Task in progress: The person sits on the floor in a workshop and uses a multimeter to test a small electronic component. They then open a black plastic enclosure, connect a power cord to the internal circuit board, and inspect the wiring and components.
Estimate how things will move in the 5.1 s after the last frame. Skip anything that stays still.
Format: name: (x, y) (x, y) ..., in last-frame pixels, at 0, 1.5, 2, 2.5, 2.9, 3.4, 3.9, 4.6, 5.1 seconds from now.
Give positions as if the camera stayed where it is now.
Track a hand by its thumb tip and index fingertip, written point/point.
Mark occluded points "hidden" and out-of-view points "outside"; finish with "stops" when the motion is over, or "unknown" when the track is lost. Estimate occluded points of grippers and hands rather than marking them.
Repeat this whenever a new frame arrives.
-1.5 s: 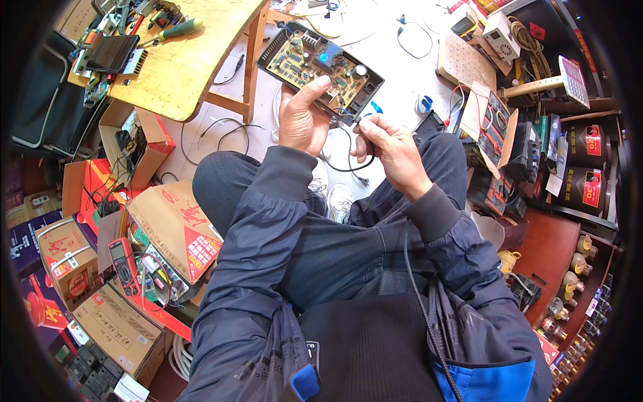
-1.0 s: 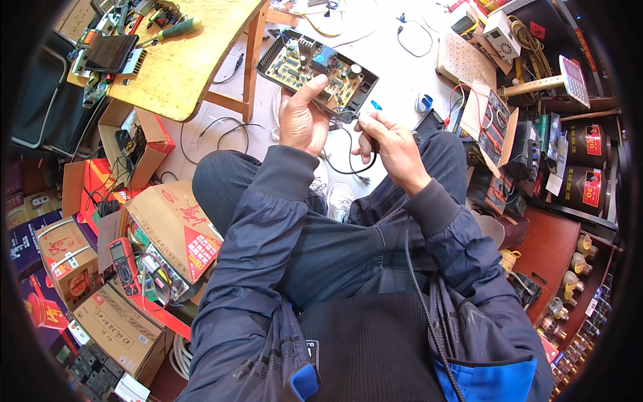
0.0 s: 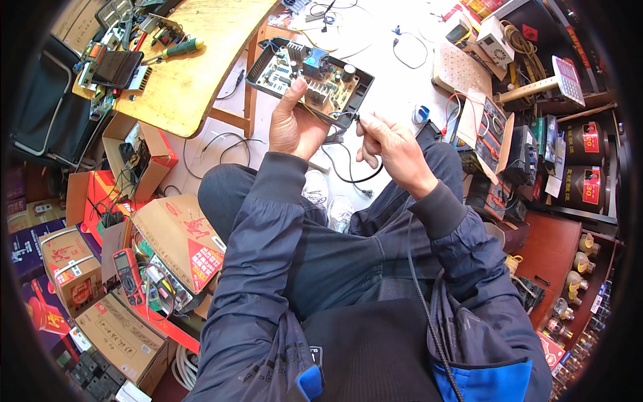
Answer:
black plastic enclosure with circuit board: (309, 82) (304, 85) (302, 89) (300, 89) (301, 91) (300, 91) (295, 97) (298, 97) (298, 102)
left hand: (302, 81)/(314, 64) (294, 84)/(305, 67) (293, 83)/(304, 70) (294, 85)/(305, 70) (296, 85)/(310, 72) (294, 79)/(307, 68) (297, 88)/(305, 75) (299, 90)/(305, 77) (299, 93)/(307, 81)
right hand: (366, 115)/(359, 135) (359, 128)/(351, 141) (356, 127)/(352, 129) (356, 129)/(353, 128) (359, 128)/(358, 119) (358, 135)/(357, 131) (350, 139)/(352, 139) (353, 146)/(361, 148) (352, 144)/(358, 146)

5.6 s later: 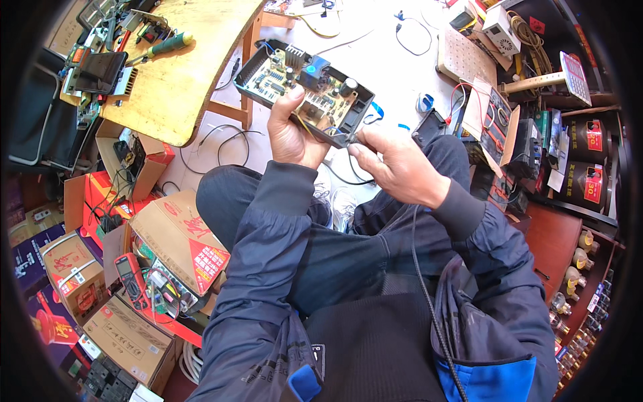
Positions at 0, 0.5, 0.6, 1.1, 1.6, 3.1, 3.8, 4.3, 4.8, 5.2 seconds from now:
black plastic enclosure with circuit board: (304, 92) (305, 89) (305, 91) (303, 89) (313, 92) (313, 92) (317, 96) (332, 103) (347, 114) (348, 114)
black power cord with plug: (357, 183) (352, 185) (352, 184) (346, 186) (361, 189) (352, 189) (360, 198) (358, 210) (357, 215) (362, 215)
left hand: (297, 91)/(308, 70) (303, 100)/(318, 68) (303, 100)/(312, 72) (297, 101)/(313, 72) (307, 101)/(332, 66) (315, 104)/(323, 73) (303, 100)/(333, 63) (292, 83)/(346, 74) (332, 108)/(362, 89) (335, 113)/(362, 96)
right hand: (352, 153)/(364, 154) (351, 149)/(347, 167) (350, 147)/(346, 167) (347, 148)/(347, 171) (360, 158)/(374, 145) (351, 146)/(355, 143) (395, 140)/(394, 132) (389, 129)/(399, 86) (381, 128)/(390, 71) (374, 125)/(392, 94)

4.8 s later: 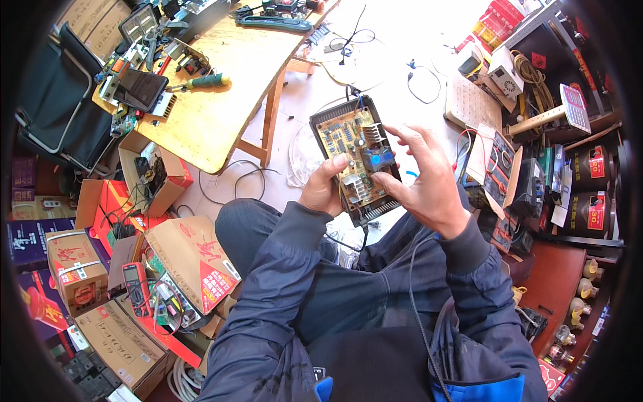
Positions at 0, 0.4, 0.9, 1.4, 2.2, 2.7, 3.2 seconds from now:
black output cable: (347, 88) (352, 91) (349, 91) (355, 95) (357, 98) stops
left hand: (344, 155)/(371, 139) (346, 159)/(371, 145) (348, 160)/(370, 146) (348, 158)/(372, 148) (340, 153)/(373, 144) (341, 152)/(373, 144) (351, 166)/(373, 154)
right hand: (385, 174)/(393, 125) (379, 171)/(395, 144) (381, 168)/(395, 141) (382, 170)/(396, 147) (377, 166)/(394, 144) (377, 162)/(392, 142) (378, 170)/(395, 148)

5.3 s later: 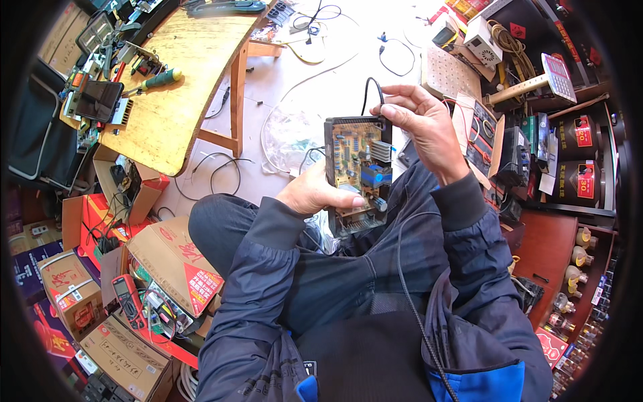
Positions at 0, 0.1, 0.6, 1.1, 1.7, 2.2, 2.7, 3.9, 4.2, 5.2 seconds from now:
black plastic enclosure with circuit board: (359, 176) (359, 176) (360, 179) (361, 180) (369, 177) (370, 176) (369, 179) (352, 184) (350, 182) (346, 176)
black output cable: (372, 79) (374, 84) (377, 85) (385, 88) (400, 97) (400, 93) (397, 93) (383, 93) (377, 92) (367, 86)
left hand: (361, 203)/(370, 160) (360, 202)/(371, 164) (360, 206)/(370, 166) (362, 209)/(374, 170) (368, 227)/(375, 173) (369, 226)/(373, 169) (366, 226)/(371, 177) (341, 208)/(377, 168) (338, 210)/(378, 166) (330, 199)/(375, 159)
right hand: (387, 108)/(382, 92) (384, 110)/(381, 91) (388, 116)/(375, 112) (392, 120)/(382, 122) (411, 143)/(394, 128) (412, 145)/(399, 127) (410, 147)/(397, 131) (383, 117)/(368, 114) (388, 133)/(372, 115) (414, 117)/(388, 108)

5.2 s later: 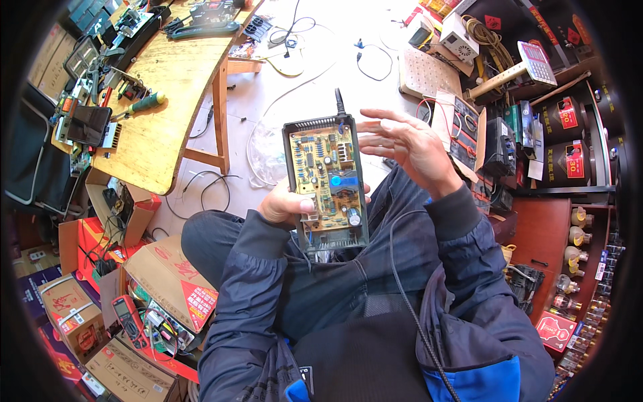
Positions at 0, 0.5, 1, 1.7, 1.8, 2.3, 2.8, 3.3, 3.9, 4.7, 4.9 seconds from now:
black plastic enclosure with circuit board: (325, 183) (321, 166) (289, 140) (275, 130) (275, 131) (280, 127) (291, 143) (294, 140) (291, 142) (298, 144) (300, 144)
black power cord with plug: hidden hidden (340, 217) (352, 176) (352, 178) (312, 209) (339, 220) (341, 216) (343, 214) (342, 219) (344, 221)
black output cable: (339, 94) (310, 87) (238, 95) (208, 102) (207, 103) (214, 93) (239, 88) (239, 90) (233, 90) (247, 85) (250, 87)
small black cooling fan: hidden hidden hidden hidden hidden (305, 187) (361, 157) (363, 165) (363, 158) (358, 171) (359, 165)
left hand: (311, 206)/(354, 164) (313, 181)/(339, 148) (287, 141)/(299, 125) (231, 134)/(274, 106) (229, 138)/(274, 108) (242, 132)/(273, 113) (287, 141)/(300, 124) (289, 144)/(299, 125) (286, 141)/(298, 123) (298, 144)/(306, 125) (300, 149)/(310, 126)
right hand: (388, 119)/(362, 114) (379, 129)/(368, 114) (343, 148)/(337, 136) (314, 203)/(315, 172) (308, 194)/(309, 169) (321, 188)/(324, 178) (369, 150)/(353, 131) (361, 190)/(354, 143) (385, 146)/(344, 152) (361, 184)/(354, 147) (355, 183)/(361, 145)

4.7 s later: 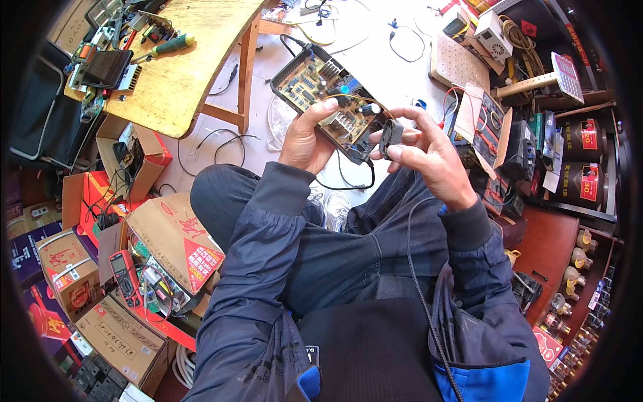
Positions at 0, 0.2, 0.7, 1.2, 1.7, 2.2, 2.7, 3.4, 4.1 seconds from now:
black output cable: (283, 37) (287, 39) (287, 40) (280, 34) (275, 32) (274, 32) (277, 31) (267, 42) (276, 37)
small black cooling fan: (391, 139) (392, 132) (393, 130) (382, 133) (380, 129) (377, 130) stops
left hand: (331, 102)/(339, 87) (333, 107)/(344, 88) (334, 102)/(344, 87) (339, 106)/(344, 87) (340, 108)/(341, 85) (337, 108)/(338, 85) (338, 110)/(340, 88) (319, 108)/(333, 86) (320, 105)/(336, 87)
right hand: (393, 151)/(388, 115) (387, 150)/(396, 114) (389, 147)/(407, 107) (383, 150)/(399, 114) (383, 148)/(397, 112) (382, 147)/(396, 113) (380, 148)/(396, 117) (380, 133)/(378, 118) (392, 117)/(378, 116)

